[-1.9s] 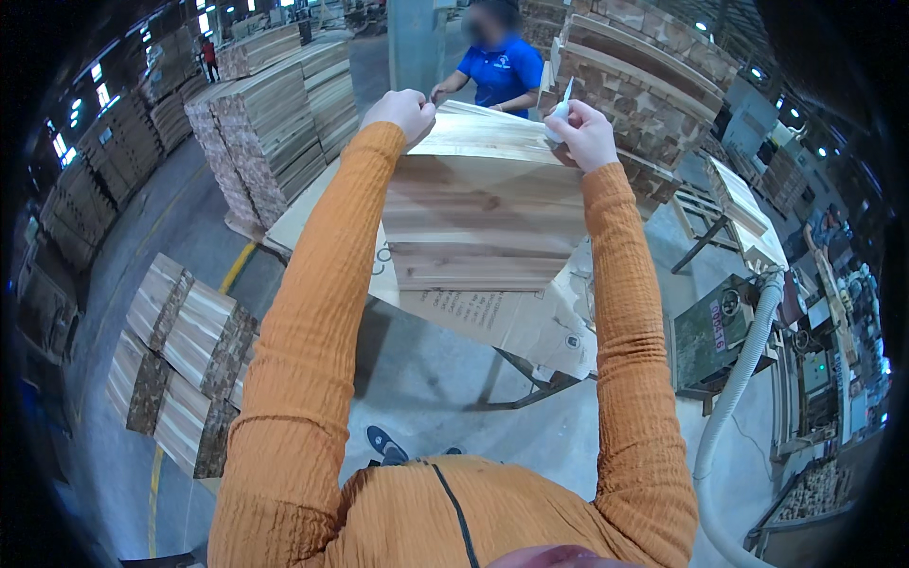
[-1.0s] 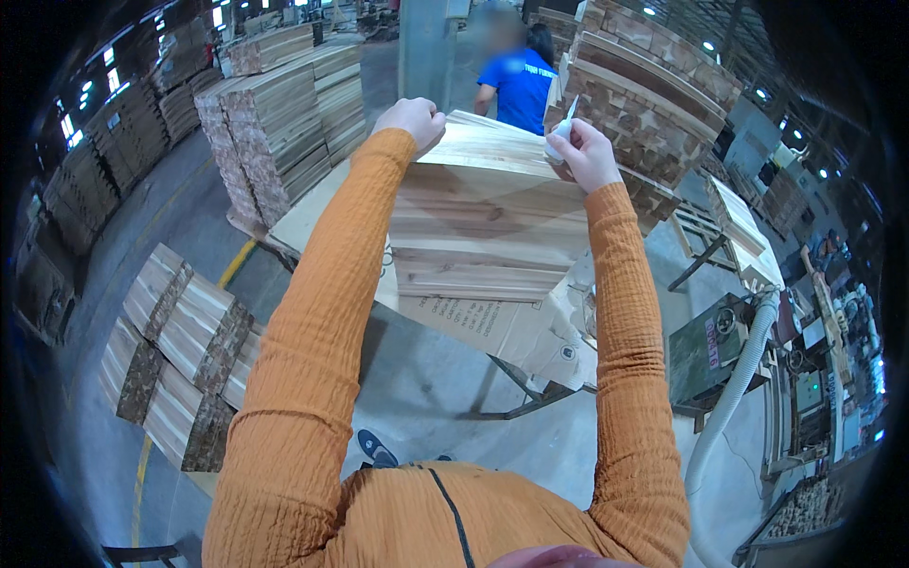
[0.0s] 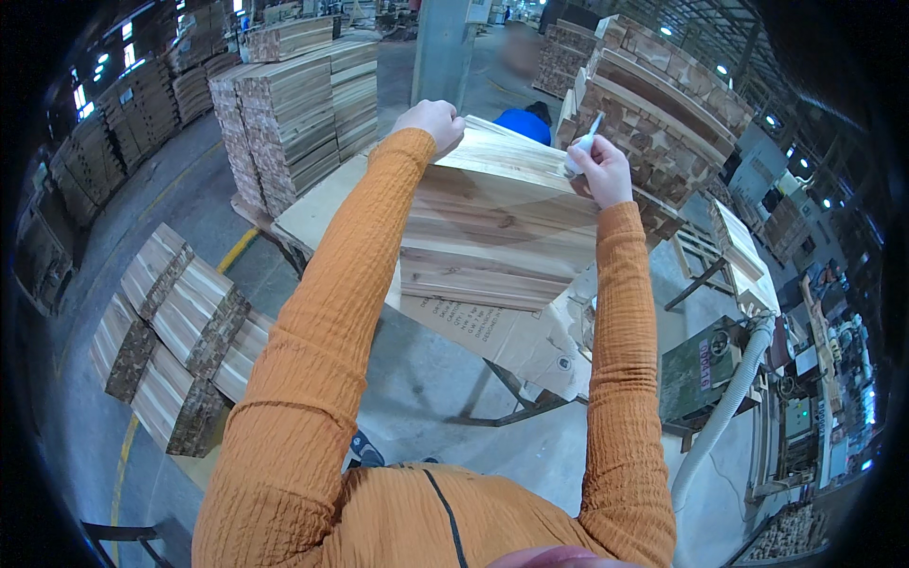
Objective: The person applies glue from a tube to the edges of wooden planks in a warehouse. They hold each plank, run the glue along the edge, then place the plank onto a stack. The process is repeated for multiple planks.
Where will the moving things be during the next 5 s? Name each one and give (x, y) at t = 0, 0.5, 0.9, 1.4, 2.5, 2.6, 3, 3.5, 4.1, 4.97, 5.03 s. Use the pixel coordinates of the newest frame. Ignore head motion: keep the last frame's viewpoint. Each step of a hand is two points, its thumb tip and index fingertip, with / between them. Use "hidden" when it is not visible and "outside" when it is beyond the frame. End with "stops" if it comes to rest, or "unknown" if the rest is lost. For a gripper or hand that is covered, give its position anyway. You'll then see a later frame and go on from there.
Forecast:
small white glue bottle: (581, 149) (595, 141) (611, 137) (609, 138) (609, 158) (606, 157) (609, 159) (605, 159) stops
right hand: (571, 148)/(572, 146) (585, 134)/(587, 134) (603, 137)/(607, 131) (619, 132)/(614, 139) (613, 135)/(612, 145) (612, 137)/(610, 148) (615, 136)/(614, 145) (612, 136)/(611, 146) (611, 137)/(609, 147) (605, 142)/(604, 151) (605, 142)/(604, 151)

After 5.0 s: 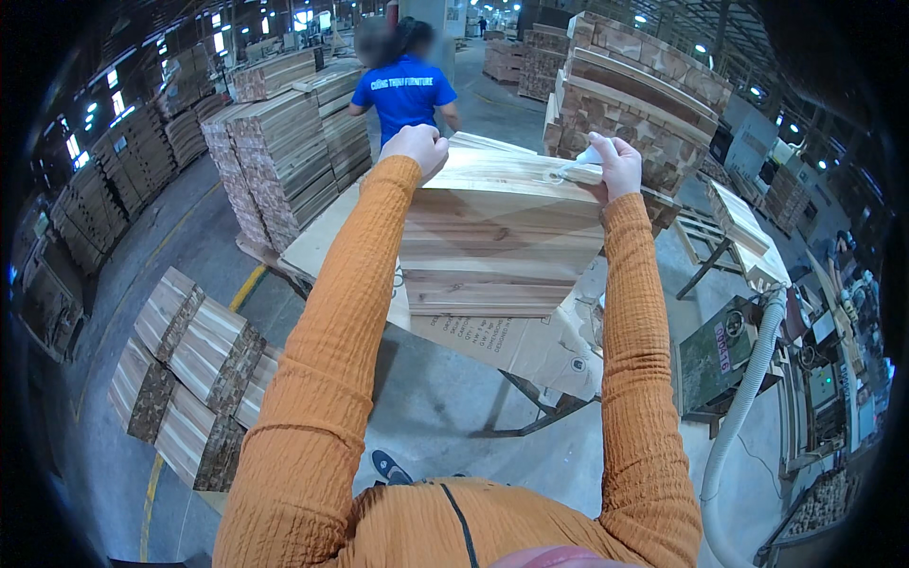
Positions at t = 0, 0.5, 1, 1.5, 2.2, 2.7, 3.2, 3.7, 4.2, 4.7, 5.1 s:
small white glue bottle: (589, 156) (594, 151) (598, 152) (621, 132) (612, 137) (601, 132) (596, 131) (596, 130) (597, 128) stops
left hand: (444, 140)/(434, 147) (445, 134)/(436, 139) (445, 135)/(436, 141) (445, 136)/(436, 140) (445, 136)/(435, 142) (441, 134)/(426, 138) (441, 134)/(427, 136) (440, 134)/(425, 137) (438, 132)/(423, 135) stops
right hand: (591, 135)/(592, 144) (596, 130)/(596, 140) (601, 130)/(601, 141) (616, 128)/(623, 134) (599, 133)/(601, 129) (585, 131)/(589, 129) (583, 133)/(588, 128) (582, 130)/(588, 128) (584, 126)/(586, 128) (582, 121)/(585, 125) (579, 119)/(582, 123)

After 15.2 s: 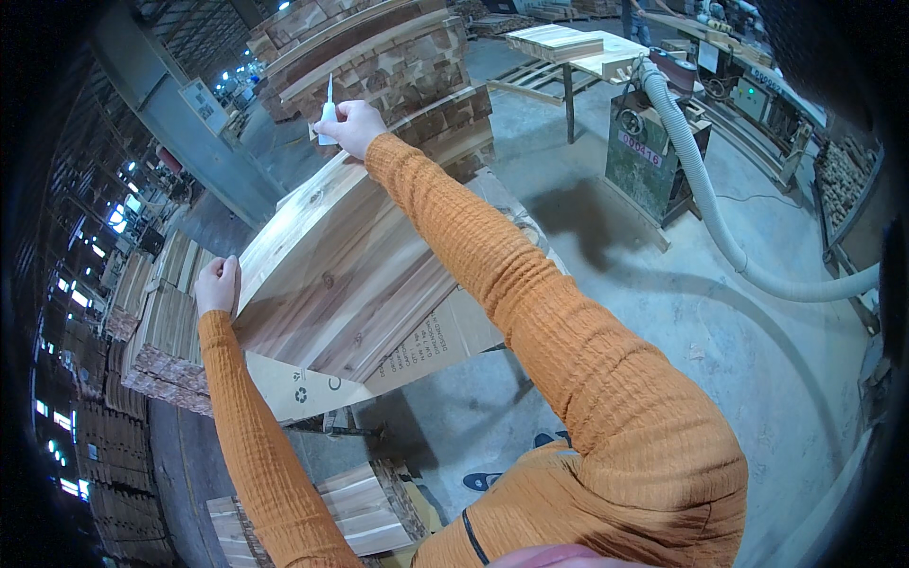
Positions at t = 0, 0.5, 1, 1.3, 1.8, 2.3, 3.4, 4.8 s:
right hand: (313, 130)/(325, 127) (313, 129)/(326, 126) (315, 127)/(327, 125) (317, 127)/(328, 124) (318, 128)/(327, 124) (317, 128)/(328, 124) (318, 125)/(328, 122) (330, 111)/(335, 113)

